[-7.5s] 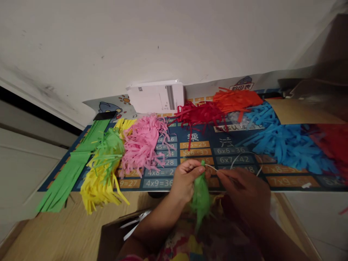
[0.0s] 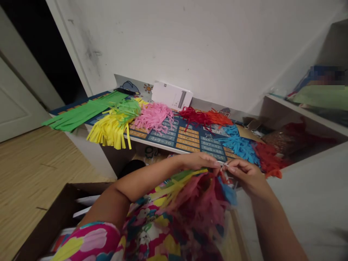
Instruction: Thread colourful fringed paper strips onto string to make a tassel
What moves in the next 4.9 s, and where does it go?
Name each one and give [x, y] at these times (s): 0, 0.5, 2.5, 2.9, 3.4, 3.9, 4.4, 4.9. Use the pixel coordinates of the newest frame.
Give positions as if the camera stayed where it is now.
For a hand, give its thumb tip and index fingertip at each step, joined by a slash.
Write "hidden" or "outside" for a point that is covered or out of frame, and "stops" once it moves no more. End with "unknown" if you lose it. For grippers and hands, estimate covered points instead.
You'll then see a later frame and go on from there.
multicoloured paper tassel bunch on white string: [200, 197] [192, 197] [184, 194] [188, 192] [201, 187] [200, 177] [194, 180] [190, 180]
left hand: [223, 166]/[216, 177] [215, 174]/[213, 174] [209, 181]/[204, 186] [206, 185]/[204, 177] [212, 167]/[202, 164] [209, 176]/[203, 158] [201, 185]/[200, 169] [195, 183]/[193, 168]
right hand: [227, 168]/[227, 170] [229, 164]/[229, 170] [214, 194]/[214, 175] [215, 168]/[210, 177] [206, 167]/[202, 158] [201, 166]/[198, 165] [196, 170]/[194, 168] [190, 172]/[188, 169]

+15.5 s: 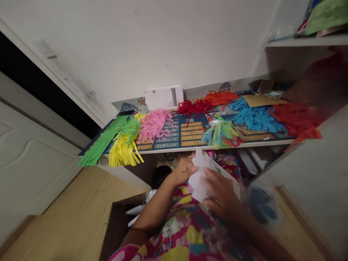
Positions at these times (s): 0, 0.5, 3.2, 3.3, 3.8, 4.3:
white printed packaging card: [212, 180] [205, 175] [198, 190] [203, 196] [201, 203] [195, 193]
left hand: [196, 171]/[186, 177] [185, 178]/[186, 180] [182, 194]/[196, 195] [190, 202]/[196, 206] [195, 207]/[193, 209] [190, 201]/[194, 203]
right hand: [207, 199]/[203, 180] [189, 180]/[187, 177] unknown

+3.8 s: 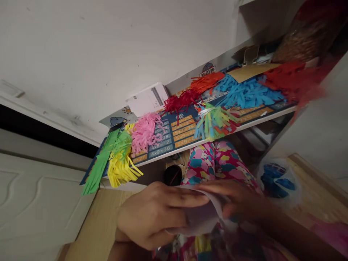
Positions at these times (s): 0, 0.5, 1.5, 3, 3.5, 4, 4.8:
white printed packaging card: [202, 214] [197, 202] [192, 190] [208, 175] [196, 187] [215, 179] [189, 201]
left hand: [184, 239]/[188, 234] [181, 227]/[188, 227] [180, 200]/[185, 202] [202, 182]/[185, 159] [190, 187]/[184, 172] [181, 191]/[182, 191] [168, 205]/[170, 197]
right hand: [225, 221]/[196, 187] [211, 189]/[205, 182] [216, 198]/[218, 197] unknown

